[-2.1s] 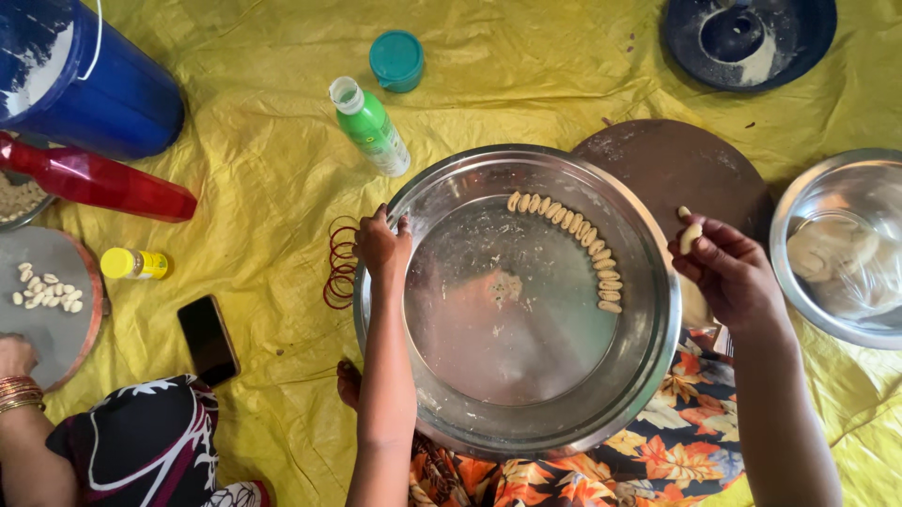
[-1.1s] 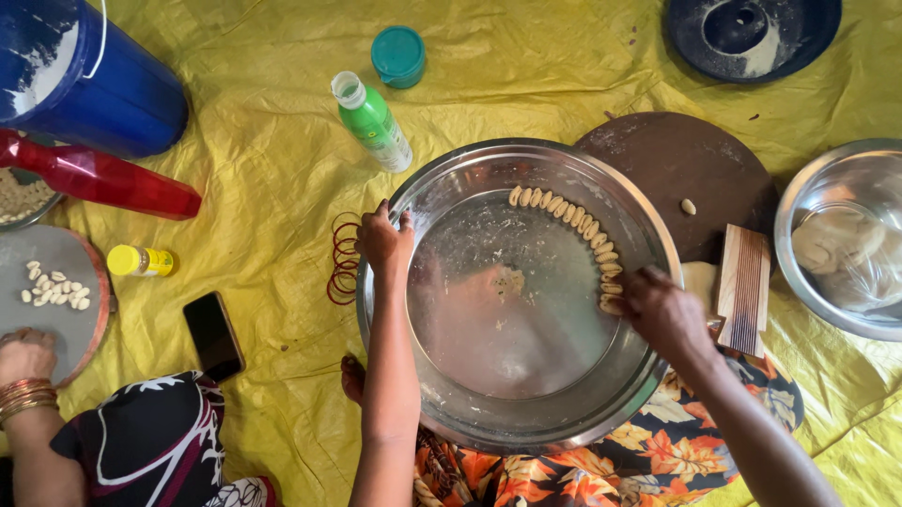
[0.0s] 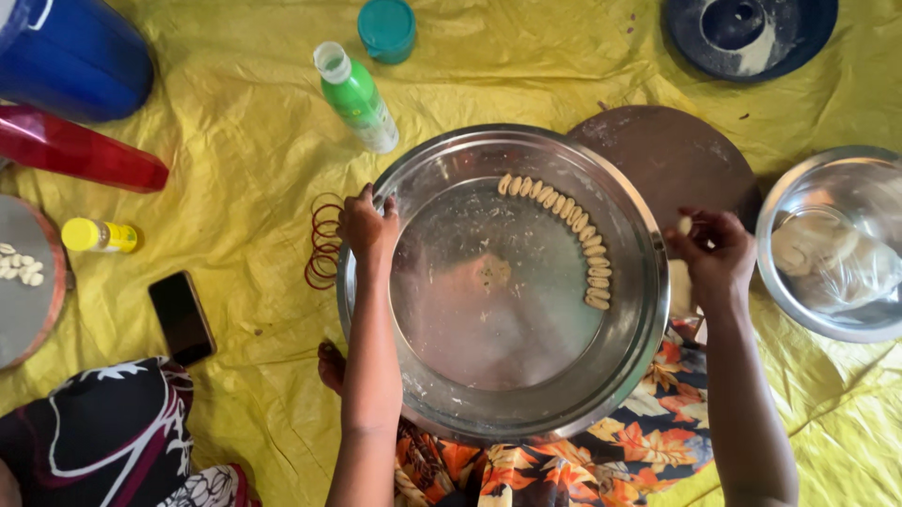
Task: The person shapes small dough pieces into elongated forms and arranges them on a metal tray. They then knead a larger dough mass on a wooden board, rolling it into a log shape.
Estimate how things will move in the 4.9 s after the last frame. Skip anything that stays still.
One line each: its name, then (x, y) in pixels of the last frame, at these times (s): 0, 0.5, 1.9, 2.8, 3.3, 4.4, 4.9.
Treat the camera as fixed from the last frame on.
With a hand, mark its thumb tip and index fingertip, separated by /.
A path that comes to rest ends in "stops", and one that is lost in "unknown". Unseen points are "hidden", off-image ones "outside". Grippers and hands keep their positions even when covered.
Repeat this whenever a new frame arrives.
large round steel tray: (503, 283) (504, 280) (483, 289) (595, 152) (570, 71) (520, 95) (511, 76)
small shaped dough piece: (684, 225) (591, 311) (622, 67) (622, 67) (622, 67) (622, 67) (590, 76)
left hand: (391, 198)/(370, 186) (392, 198)/(370, 183) (388, 195)/(357, 175) (463, 226)/(463, 215) (519, 164)/(506, 153) (483, 182)/(444, 178) (559, 115)/(571, 101)
right hand: (666, 233)/(682, 213) (587, 321)/(585, 302) (602, 344)/(597, 328) (695, 238)/(702, 221) (605, 225)/(634, 203) (620, 206)/(659, 188) (609, 196)/(643, 182)

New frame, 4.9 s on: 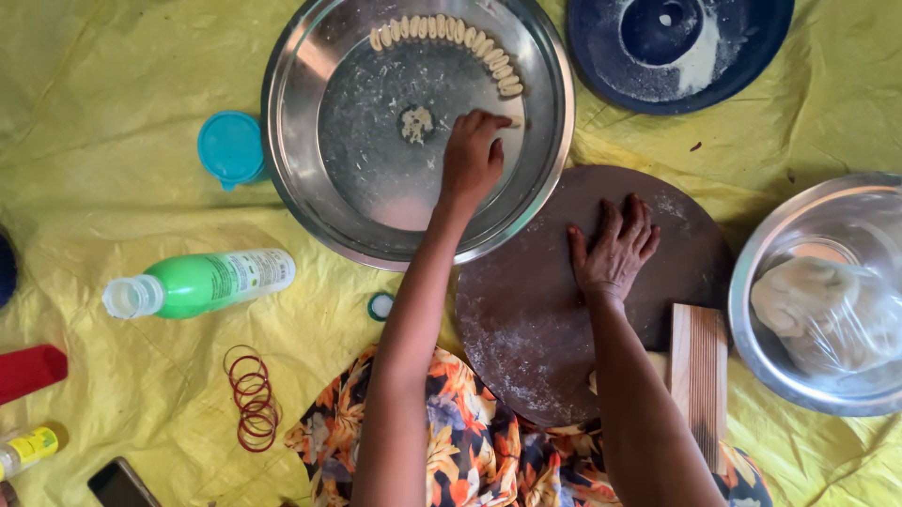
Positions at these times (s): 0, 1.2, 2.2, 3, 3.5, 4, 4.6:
ridged wooden shaping block: (699, 383) (699, 383) (699, 383) (699, 383) (699, 383) (700, 383) (765, 444)
left hand: (493, 144)/(504, 127) (510, 116)/(504, 118) (509, 116)/(500, 91) (536, 193)/(520, 149) (515, 303)/(519, 293) (514, 305)/(519, 297) (471, 255)/(472, 260)
right hand: (572, 226)/(610, 200) (585, 232)/(615, 209) (584, 233)/(613, 210) (583, 226)/(614, 204) (587, 233)/(621, 205) (660, 385)/(728, 365) (716, 451)/(769, 422)

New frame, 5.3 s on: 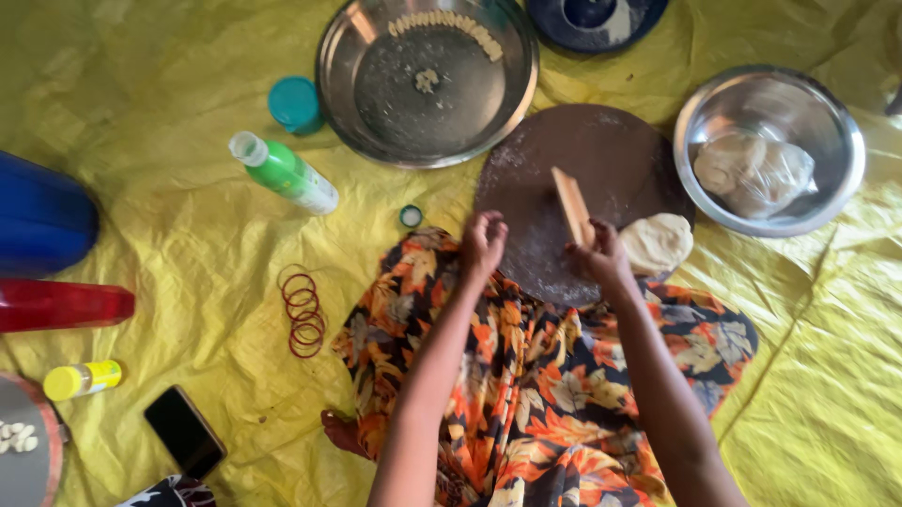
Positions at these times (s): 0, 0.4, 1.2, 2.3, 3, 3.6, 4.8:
ridged wooden shaping block: (574, 211) (528, 215) (522, 205) (366, 248) stops
large lump of dough: (655, 244) (655, 244) (651, 241) (597, 195) stops
small green bottle cap: (410, 215) (410, 215) (410, 215) (410, 215) (415, 212) (580, 230) (610, 219)
left hand: (502, 226)/(495, 218) (522, 238)/(520, 233) (504, 238)/(509, 233) (360, 271)/(358, 258) (430, 225)/(419, 200) (573, 245)/(579, 206) (592, 234)/(588, 192)
right hand: (568, 246)/(591, 217) (538, 267)/(565, 217) (651, 259)/(658, 226) (584, 238)/(586, 209) (577, 257)/(581, 248) (639, 199)/(585, 175) (655, 202)/(625, 168)

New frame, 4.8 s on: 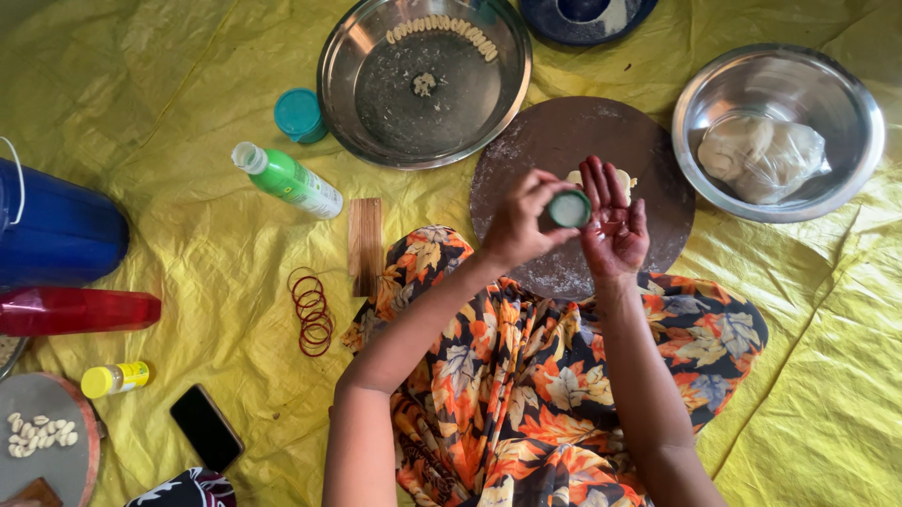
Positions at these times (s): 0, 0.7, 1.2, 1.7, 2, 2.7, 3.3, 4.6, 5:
large lump of dough: (603, 183) (603, 183) (603, 183) (603, 183) (603, 183) (603, 183) (603, 183) (578, 213) (563, 246)
small green bottle cap: (568, 210) (414, 210) (400, 218) stops
left hand: (576, 232)/(568, 189) (425, 220)/(412, 197) (526, 196)/(522, 185) (612, 150)/(632, 153) (627, 166)/(647, 166) (601, 154)/(611, 148) (562, 188)/(595, 183) (535, 225)/(539, 220) (559, 217)/(559, 207)
right hand: (645, 198)/(610, 164) (720, 201)/(687, 166) (652, 191)/(619, 162) (626, 174)/(614, 173) (652, 143)/(631, 146) (609, 194)/(597, 193) (565, 217)/(591, 193) (579, 230)/(586, 198) (576, 271)/(591, 200)

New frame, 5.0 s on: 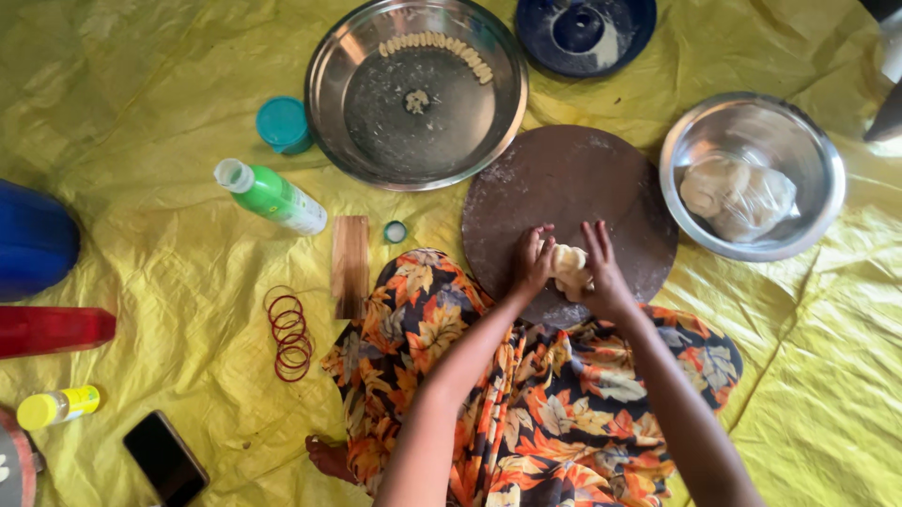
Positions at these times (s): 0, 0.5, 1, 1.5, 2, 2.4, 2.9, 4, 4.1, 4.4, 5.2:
large lump of dough: (569, 269) (581, 261) (575, 245) (569, 189) (568, 160) (573, 199) (560, 237) (568, 157) (575, 130) (564, 138) (554, 257)
left hand: (554, 238)/(552, 227) (556, 276)/(577, 235) (555, 266)/(564, 251) (559, 234)/(560, 173) (540, 206)/(552, 179) (532, 262)/(543, 228) (551, 263)/(562, 205) (554, 187)/(557, 155) (553, 174)/(560, 141) (538, 184)/(547, 165) (538, 274)/(540, 259)
right hand: (570, 292)/(588, 224) (566, 291)/(584, 239) (559, 268)/(579, 251) (574, 222)/(582, 191) (574, 206)/(572, 177) (569, 254)/(567, 227) (550, 260)/(561, 208) (576, 187)/(581, 151) (592, 173)/(584, 139) (574, 172)/(569, 161) (564, 285)/(567, 263)

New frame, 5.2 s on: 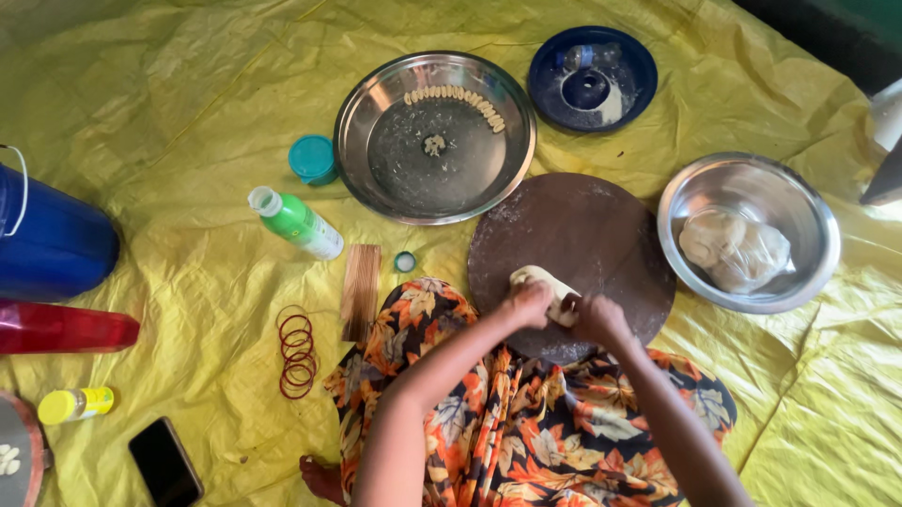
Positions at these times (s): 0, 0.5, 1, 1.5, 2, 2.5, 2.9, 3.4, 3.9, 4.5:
large lump of dough: (550, 293) (562, 280) (564, 270) (563, 281) (561, 293) (556, 286) (562, 294) (565, 282) (551, 324) (534, 331)
left hand: (541, 316)/(543, 302) (554, 337)/(549, 322) (564, 311)/(539, 269) (570, 314)/(547, 317) (563, 315)/(546, 308) (566, 317)/(551, 317) (571, 331)/(547, 331) (563, 321)/(540, 314) (550, 334)/(546, 324) (557, 309)/(553, 288)
right hand: (564, 326)/(568, 305) (599, 306)/(581, 299) (547, 262)/(579, 241) (553, 231)/(566, 246) (553, 284)/(566, 283) (543, 281)/(551, 270) (541, 256)/(554, 262) (535, 270)/(550, 263) (557, 323)/(589, 272) (551, 310)/(561, 284)

